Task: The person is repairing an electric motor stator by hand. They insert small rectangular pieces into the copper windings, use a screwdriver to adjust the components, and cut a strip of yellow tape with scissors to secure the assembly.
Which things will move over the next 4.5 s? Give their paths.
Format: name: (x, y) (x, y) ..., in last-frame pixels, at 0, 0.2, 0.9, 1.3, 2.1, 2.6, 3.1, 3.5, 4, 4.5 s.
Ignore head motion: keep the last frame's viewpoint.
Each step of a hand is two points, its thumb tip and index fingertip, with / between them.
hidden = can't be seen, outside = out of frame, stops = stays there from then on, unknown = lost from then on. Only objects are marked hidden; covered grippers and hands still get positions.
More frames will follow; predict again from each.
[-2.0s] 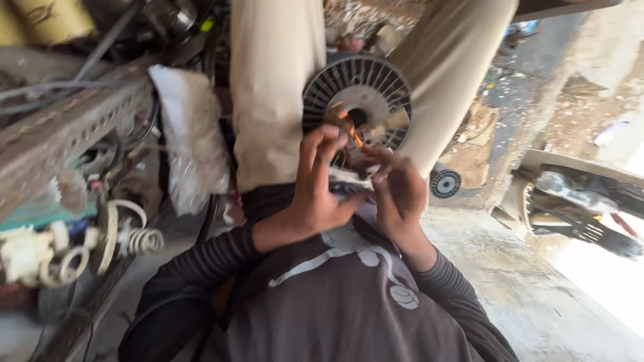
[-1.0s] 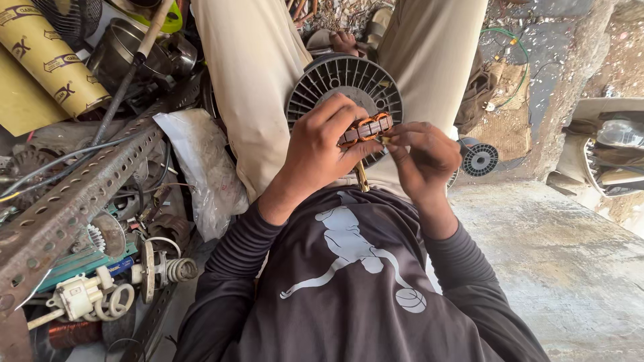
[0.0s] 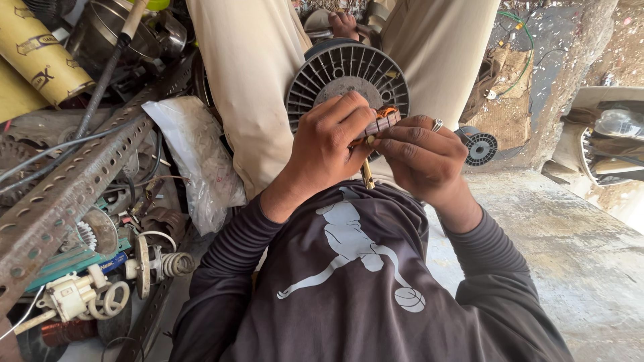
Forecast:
copper-wound motor stator with shaft: (372, 126) (369, 130) (366, 132) (364, 133) (360, 140) (360, 138) (368, 113) (359, 107) (354, 105) (355, 101)
left hand: (374, 139)/(372, 119) (371, 150)/(368, 121) (367, 146)/(359, 129) (371, 147)/(362, 129) (356, 153)/(353, 133) (362, 155)/(352, 132) (375, 140)/(361, 112) (368, 130)/(359, 109) (367, 130)/(357, 114) (365, 121)/(363, 111)
right hand: (379, 142)/(378, 140) (379, 150)/(379, 143) (377, 145)/(380, 142) (380, 144)/(375, 142) (372, 151)/(370, 151) (372, 149)/(389, 129) (377, 134)/(388, 128) (372, 131)/(389, 127) (371, 137)/(390, 129) (370, 127)/(389, 122)

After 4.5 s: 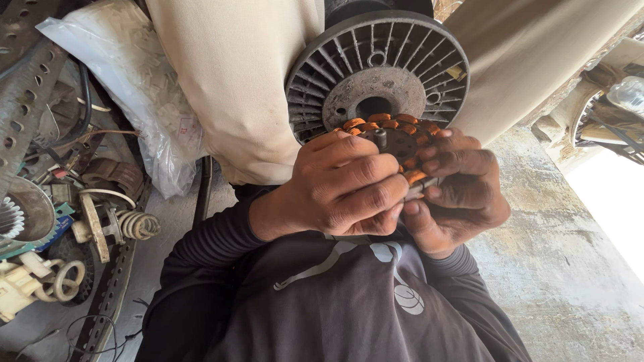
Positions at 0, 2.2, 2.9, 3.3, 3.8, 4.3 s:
copper-wound motor stator with shaft: (392, 154) (392, 127) (398, 127) (399, 126) (401, 126) (406, 124)
yellow tester screwdriver: hidden outside (501, 192) (507, 175) (509, 162) (508, 181)
left hand: (402, 197)/(402, 182) (391, 167)/(369, 114) (371, 155)/(367, 117) (369, 152)/(366, 118) (371, 151)/(367, 122) (376, 154)/(373, 119)
right hand: (405, 202)/(429, 192) outside (486, 180)/(582, 176) (496, 159)/(586, 151) (503, 142)/(606, 127) (525, 179)/(629, 168)

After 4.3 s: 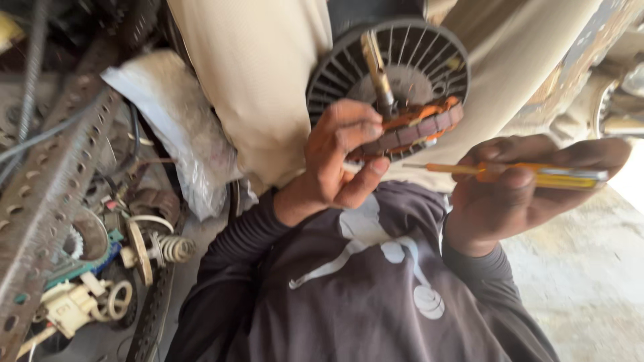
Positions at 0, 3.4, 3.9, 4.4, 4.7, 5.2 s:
copper-wound motor stator with shaft: (408, 131) (373, 150) stops
yellow tester screwdriver: (516, 174) outside stops
long yellow insulation strip: hidden outside outside outside outside (179, 57)
left hand: (382, 156)/(374, 126) outside outside unknown

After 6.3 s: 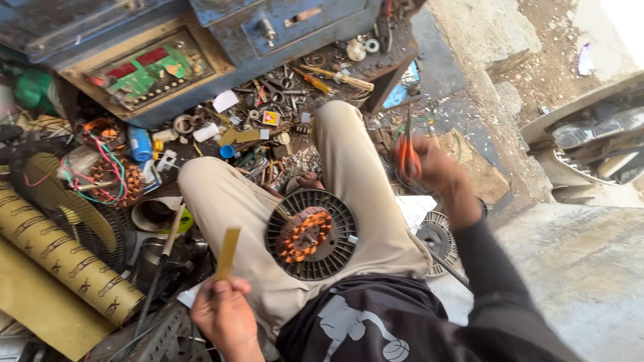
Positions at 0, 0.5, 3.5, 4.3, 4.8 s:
long yellow insulation strip: (227, 253) (320, 254) (426, 171) (369, 243) (408, 214)
orange-handled scissors: (408, 146) (370, 236) (450, 165) (395, 235) (432, 210)
left hand: (222, 285)/(225, 278) (297, 281)/(303, 281) (203, 119)/(203, 129) (340, 280)/(330, 275) (342, 270)/(331, 261)
right hand: (397, 162)/(394, 158) (364, 256)/(361, 230) (426, 177)/(440, 163) (368, 251)/(379, 236) (409, 224)/(419, 208)

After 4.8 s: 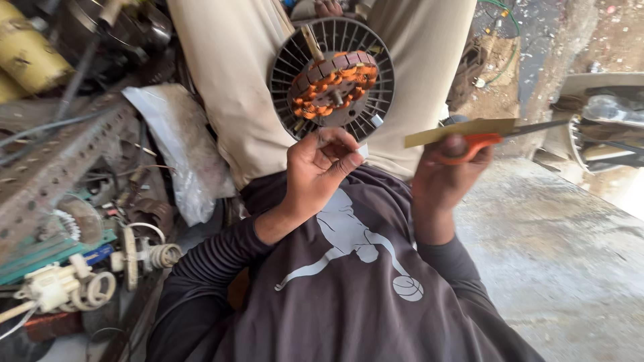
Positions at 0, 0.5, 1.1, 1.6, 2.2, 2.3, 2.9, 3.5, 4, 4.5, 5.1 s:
long yellow insulation strip: (460, 131) (528, 135) (535, 110) (462, 111) (395, 151) (390, 153) (376, 122) (353, 131) hidden hidden hidden
orange-handled scissors: (493, 139) (566, 147) (571, 120) (500, 114) (514, 168) (521, 197) (388, 194) (340, 156) (378, 167) (369, 181) (363, 193)
small white rectangular piece: (376, 121) (376, 121) (379, 123) (381, 125) hidden hidden hidden (342, 127) (359, 150) (357, 156) (356, 165)
left hand: (357, 156)/(351, 140) outside (369, 118)/(377, 109) (384, 125)/(380, 125) (355, 153)/(347, 141) (354, 158)/(346, 150) (334, 144)/(329, 140) (340, 140)/(337, 133) (350, 153)/(349, 134) (357, 168)/(355, 141) (353, 170)/(343, 134)
right hand: (455, 142)/(476, 130) (526, 135)/(542, 131) (533, 113)/(555, 108) (462, 119)/(481, 113) (525, 177)/(540, 163) (454, 198)/(464, 189) (363, 168)/(366, 162) (338, 139)/(345, 128) (355, 156)/(375, 141) (359, 174)/(367, 158) (354, 173)/(365, 172)

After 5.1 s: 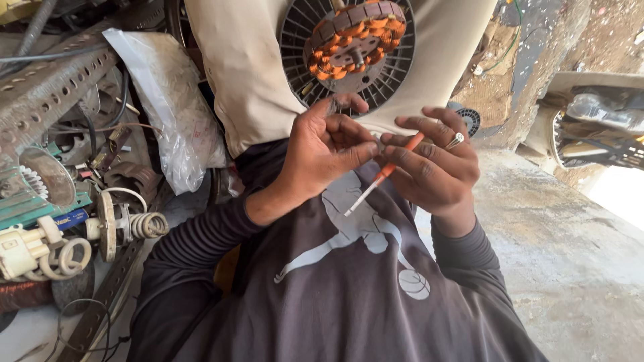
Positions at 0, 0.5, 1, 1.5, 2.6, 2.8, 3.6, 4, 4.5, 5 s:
long yellow insulation strip: hidden hidden hidden (418, 111) (398, 92) (397, 93) (361, 103) (361, 105) (380, 114) (389, 119)
orange-handled scissors: (384, 173) (394, 175) (390, 181) (590, 142) (372, 154) (372, 155) (389, 146) (373, 118) (381, 150) (380, 163)
small white rectangular piece: (378, 142) (380, 151) (383, 150) (370, 129) (351, 115) (352, 116) (332, 107) (307, 100) (356, 125) (365, 129)
left hand: (373, 148)/(365, 108) (371, 154)/(367, 103) (379, 153)/(371, 105) (363, 131)/(336, 95) (345, 119)/(312, 91) (345, 120)/(314, 91) (328, 109)/(317, 95) (308, 104)/(310, 81) (350, 128)/(346, 106) (359, 134)/(353, 106)
right hand: (375, 151)/(391, 150) (375, 159)/(395, 146) (379, 166)/(389, 154) (486, 159)/(515, 119) (365, 188)/(354, 162) (367, 189)/(355, 161) (381, 170)/(383, 159) (377, 121)/(375, 100) (378, 136)/(387, 129) (374, 147)/(383, 140)

